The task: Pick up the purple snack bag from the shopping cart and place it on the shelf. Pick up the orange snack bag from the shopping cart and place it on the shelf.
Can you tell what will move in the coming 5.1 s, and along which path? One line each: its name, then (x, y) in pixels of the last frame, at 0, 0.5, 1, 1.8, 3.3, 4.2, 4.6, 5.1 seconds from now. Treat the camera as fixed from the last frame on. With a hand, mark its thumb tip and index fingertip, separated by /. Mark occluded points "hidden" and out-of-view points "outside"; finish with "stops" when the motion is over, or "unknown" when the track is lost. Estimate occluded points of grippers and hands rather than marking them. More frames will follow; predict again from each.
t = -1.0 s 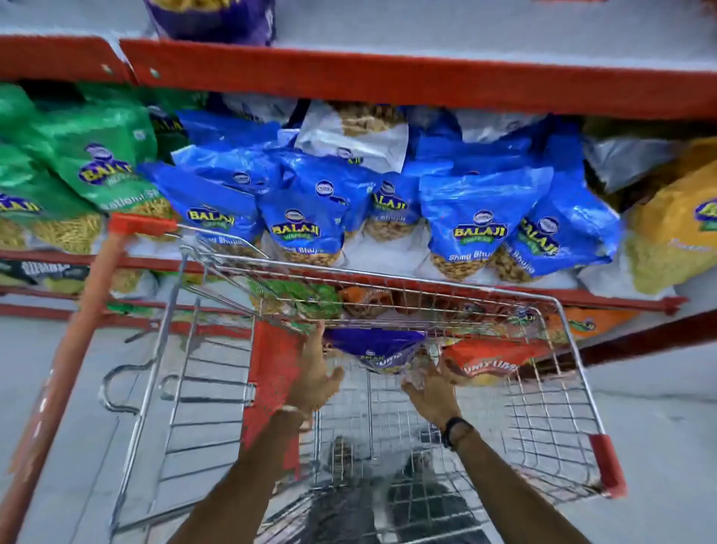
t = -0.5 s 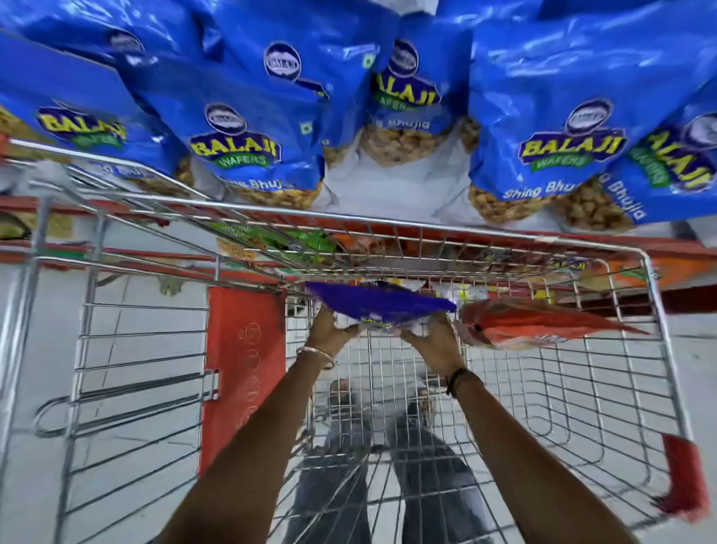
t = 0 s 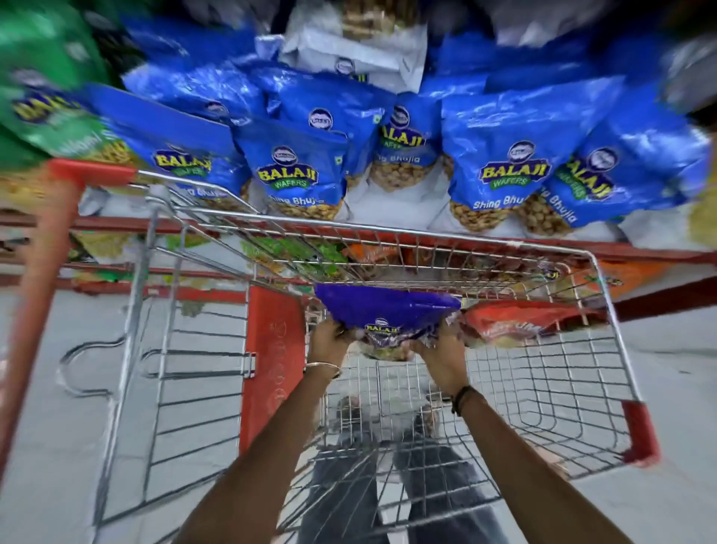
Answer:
purple snack bag: (387, 319) (422, 224) hidden outside outside stops
orange snack bag: (521, 322) (521, 322) (521, 322) (521, 322) (521, 322) (491, 316) (540, 284) outside
left hand: (371, 328)/(357, 322) (362, 254)/(341, 222) unknown
right hand: (409, 341)/(419, 311) (451, 282)/(484, 238) unknown

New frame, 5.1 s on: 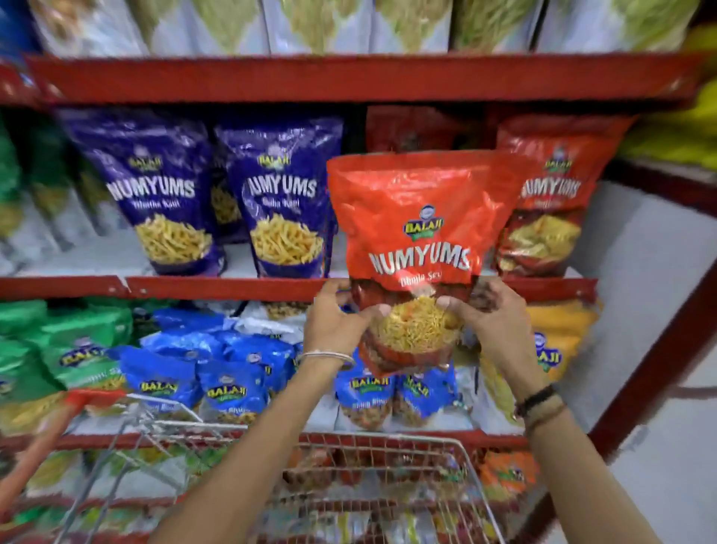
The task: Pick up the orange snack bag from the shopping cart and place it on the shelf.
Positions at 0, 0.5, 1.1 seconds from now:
orange snack bag: (419, 258) (427, 189) (418, 182)
left hand: (387, 310)/(362, 290) (401, 223)/(382, 207) (389, 206)/(385, 195)
right hand: (437, 303)/(451, 289) (439, 218)/(454, 206) (453, 198)/(434, 229)

